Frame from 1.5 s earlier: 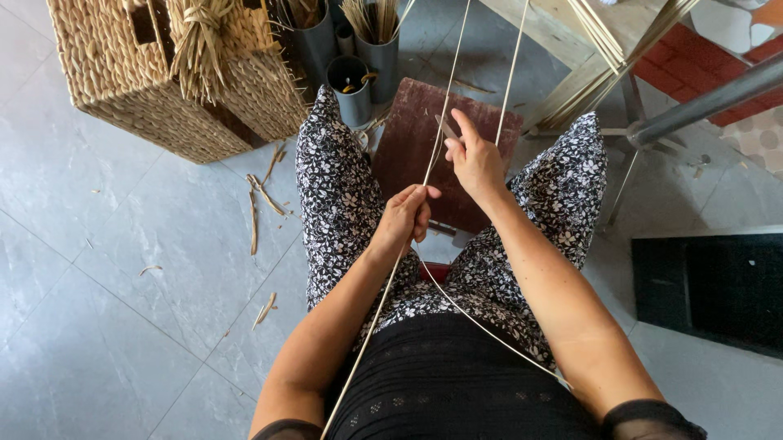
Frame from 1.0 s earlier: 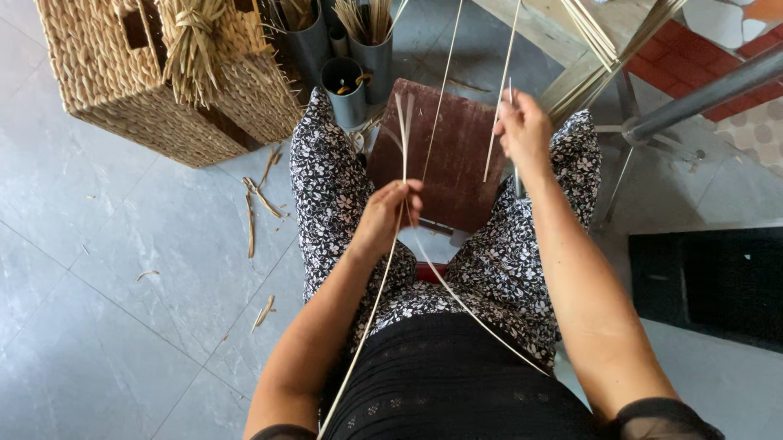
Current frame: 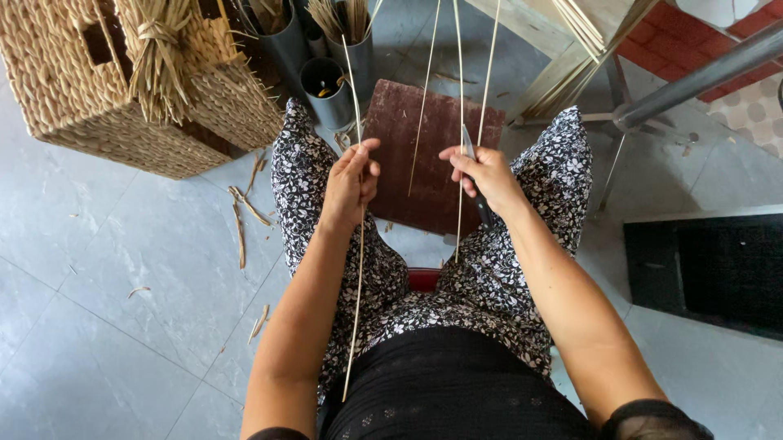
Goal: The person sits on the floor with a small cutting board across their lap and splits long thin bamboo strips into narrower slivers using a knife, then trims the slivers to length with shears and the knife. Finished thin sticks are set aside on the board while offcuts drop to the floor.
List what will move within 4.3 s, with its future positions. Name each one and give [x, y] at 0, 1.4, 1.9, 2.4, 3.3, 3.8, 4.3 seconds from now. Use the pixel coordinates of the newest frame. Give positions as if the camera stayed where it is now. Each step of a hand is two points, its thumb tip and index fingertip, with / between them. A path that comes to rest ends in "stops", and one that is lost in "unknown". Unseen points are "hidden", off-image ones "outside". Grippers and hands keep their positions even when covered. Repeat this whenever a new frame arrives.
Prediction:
knife with black handle: [475, 175] [464, 113] [465, 107] [451, 137] [603, 201] [474, 252] [402, 246]
long bamboo strip: [362, 214] [387, 199] [385, 195] [386, 211] [336, 167] [295, 167] [264, 258]
thin bamboo sliver: [461, 128] [447, 80] [448, 85] [429, 93] stops
left hand: [363, 148]/[375, 144] [395, 137]/[408, 136] [396, 135]/[403, 127] [405, 148]/[416, 143] [298, 103]/[310, 96] [232, 132]/[238, 123] [336, 258]/[338, 239]
right hand: [454, 157]/[445, 158] [437, 77]/[435, 83] [446, 92]/[449, 87] [430, 113]/[425, 113] [599, 163]/[599, 154] [438, 254]/[440, 246] [399, 253]/[399, 248]

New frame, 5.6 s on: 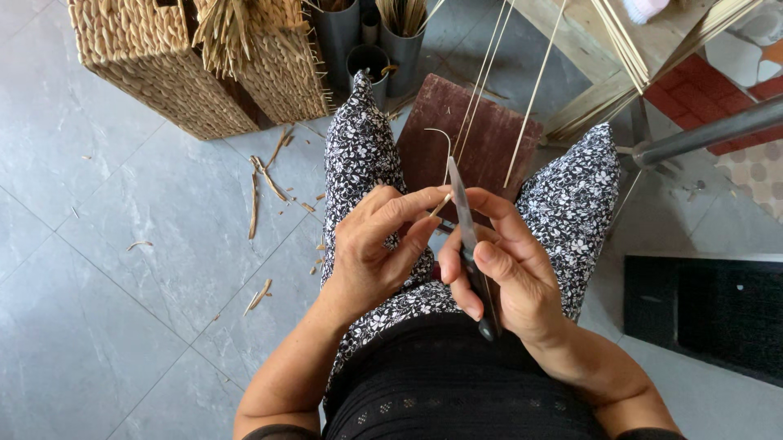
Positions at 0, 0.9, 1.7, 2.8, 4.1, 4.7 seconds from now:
knife with black handle: [470, 248] [469, 259] [465, 264] [473, 254] [489, 235] [553, 218]
long bamboo strip: [436, 209] [447, 213] [446, 208] [451, 208] [467, 202] [518, 197]
left hand: [431, 222]/[442, 189] [439, 219]/[444, 197] [438, 219]/[443, 202] [449, 218]/[450, 198] [447, 218]/[454, 204] [399, 237]/[395, 228]
right hand: [488, 244]/[462, 191] [493, 258]/[466, 203] [484, 261]/[462, 207] [494, 246]/[470, 199] [505, 225]/[478, 192] [549, 249]/[533, 217]

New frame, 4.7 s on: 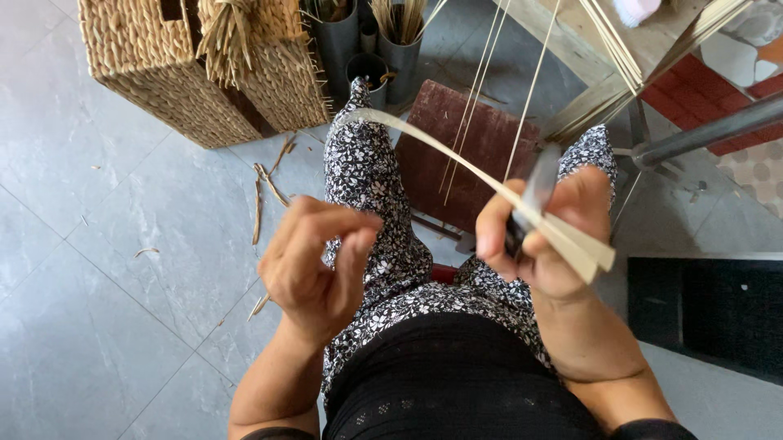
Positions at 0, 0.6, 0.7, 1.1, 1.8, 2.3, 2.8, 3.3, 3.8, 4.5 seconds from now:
knife with black handle: [529, 205] [433, 244] [450, 220] [533, 137] [504, 194] [496, 218] [499, 211] [500, 211] [495, 214] [517, 192]
long bamboo strip: [495, 186] [487, 121] [501, 116] [532, 115] [537, 132] [539, 153] [536, 157] [523, 173] [516, 177] [535, 169]
left hand: [383, 226]/[380, 218] [420, 265]/[430, 270] [423, 267]/[424, 283] [429, 288]/[417, 304] [474, 200]/[487, 229] [462, 235]/[474, 263] [445, 250]/[455, 276] [469, 220]/[477, 244] [460, 236]/[466, 260] [485, 207]/[494, 232]
right hand: [526, 235]/[509, 204] [429, 252]/[444, 217] [444, 229]/[456, 197] [522, 155]/[534, 116] [497, 207]/[499, 148] [500, 222]/[489, 194] [498, 214]/[492, 190] [494, 215]/[489, 196] [497, 215]/[483, 204] [516, 201]/[509, 183]

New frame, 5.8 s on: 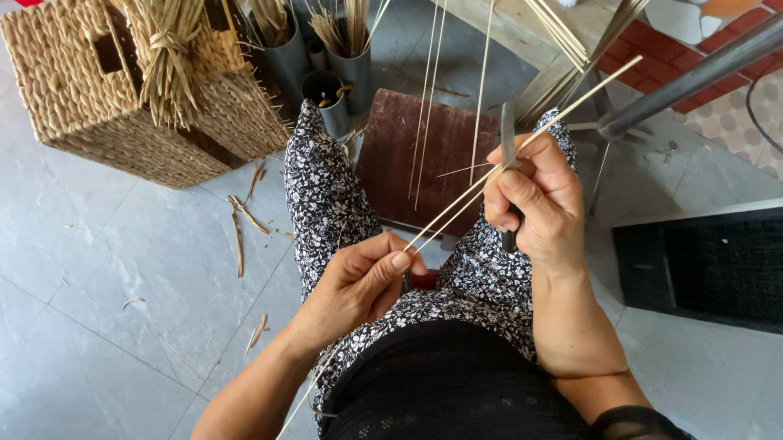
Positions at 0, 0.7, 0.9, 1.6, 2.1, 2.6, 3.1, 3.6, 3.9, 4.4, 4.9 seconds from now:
knife with black handle: [509, 175] [602, 121] [593, 131] [423, 203] [424, 165] [444, 135] [460, 112] [460, 124] [470, 112] [473, 99] [479, 102]
long bamboo strip: [447, 214] [384, 236] [343, 201] [381, 128] [388, 66] [424, 94] [467, 78] [466, 85] [473, 76] [466, 80] [468, 82]
thin bamboo sliver: [429, 104] [429, 104] [429, 104] [429, 104] [429, 104] [429, 104] [429, 104] [428, 103] [433, 95] [447, 90] [430, 94]
thin bamboo sliver: [423, 98] [423, 98] [423, 98] [423, 98] [423, 98] [423, 98] [423, 98] [422, 95] [428, 88] [453, 85] [450, 88]
thin bamboo sliver: hidden [400, 211] [345, 193] [367, 133] [377, 81] [416, 57] [471, 64] [460, 80] [461, 77] [458, 73] [467, 77]
left hand: [403, 254]/[417, 277] [356, 254]/[370, 276] [328, 221]/[347, 232] [360, 97]/[370, 91] [385, 95]/[392, 85] [419, 57]/[426, 50] [428, 97]/[413, 84] [430, 116]/[421, 112] [435, 101]/[429, 102] [448, 103]/[446, 106] [436, 99]/[440, 95]
right hand: [509, 173]/[500, 160] [610, 103]/[601, 109] [605, 113]/[588, 106] [402, 189]/[395, 193] [418, 164]/[410, 160] [413, 136]/[411, 138] [451, 112]/[449, 123] [448, 120]/[452, 119] [460, 111]/[465, 103] [452, 97]/[450, 98] [460, 93]/[461, 93]

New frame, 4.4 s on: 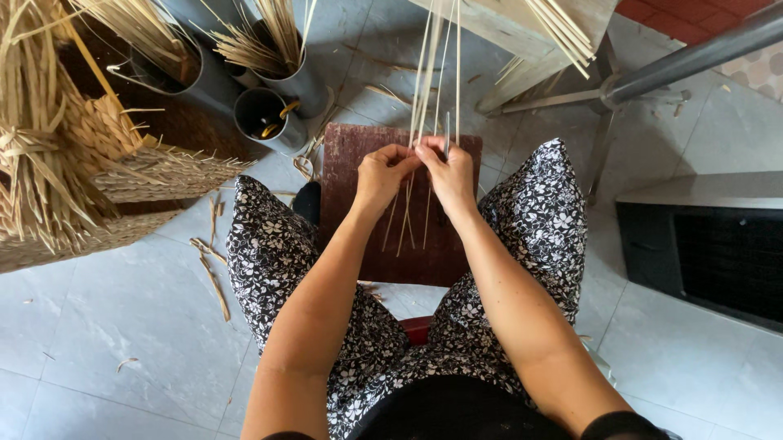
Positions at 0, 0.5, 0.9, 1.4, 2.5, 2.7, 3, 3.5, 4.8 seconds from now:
knife with black handle: [448, 147] [455, 151] [460, 150] [475, 179] [472, 280] [470, 291] [566, 307] [639, 354] [601, 286]
long bamboo strip: [436, 122] [438, 125] [443, 127] [459, 137] [452, 211] [449, 225] [470, 290] [455, 317] [374, 304]
thin bamboo sliver: [414, 122] [392, 128] [402, 127] [404, 123] [382, 189] stops
thin bamboo sliver: [420, 122] [416, 127] [420, 124] [410, 122] [384, 177] stops
thin bamboo sliver: [423, 112] [436, 113] [431, 114] [414, 101] [407, 185] [412, 180] stops
left hand: [416, 157]/[415, 159] [401, 145]/[405, 137] [423, 140]/[409, 126] [414, 143]/[409, 145] [406, 267]/[397, 251] [426, 328]/[432, 315] outside/[372, 423] outside outside
right hand: [420, 148]/[418, 146] [430, 141]/[431, 141] [436, 152]/[437, 146] [451, 167]/[451, 161] [445, 267]/[445, 259] [446, 276]/[445, 274] [545, 277]/[552, 277] [638, 317]/[644, 314] [615, 254]/[596, 238]

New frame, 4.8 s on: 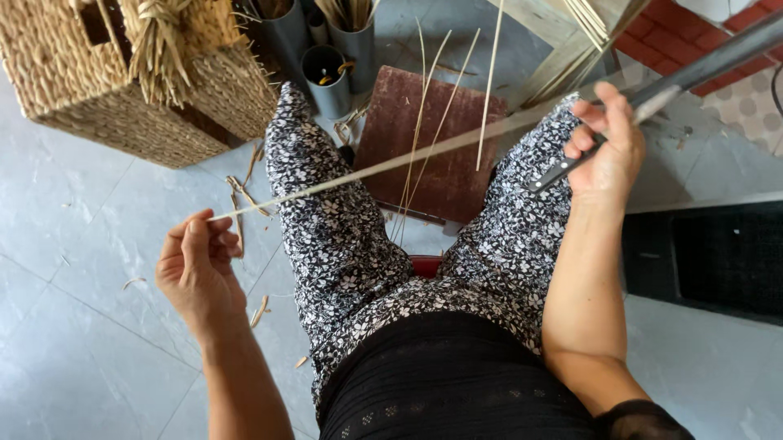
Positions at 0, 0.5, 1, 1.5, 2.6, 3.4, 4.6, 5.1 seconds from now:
knife with black handle: [602, 139] [463, 168] [443, 186] hidden [521, 128] [509, 217] [433, 283] [435, 288]
reddish-brown cutting board: [428, 144] [428, 144] [428, 144] [430, 143] [450, 126] stops
thick bamboo strip: [489, 81] [489, 81] [489, 81] [489, 81] [507, 58] [306, 267] [340, 245] [326, 235]
long bamboo strip: [410, 156] [492, 121] [443, 125] [451, 115] stops
left hand: [196, 223]/[208, 216] [360, 219]/[364, 215] [418, 232]/[412, 232] [380, 122]/[364, 117] [431, 90]/[429, 72] [406, 236]/[411, 227] [389, 253]/[392, 244] [389, 259]/[389, 250]
right hand: [615, 100]/[601, 97] [444, 155]/[430, 135] [428, 178]/[420, 160] [461, 153]/[466, 134] [496, 123]/[502, 127] [475, 217]/[458, 209] [442, 274]/[402, 233] [448, 278]/[409, 248]

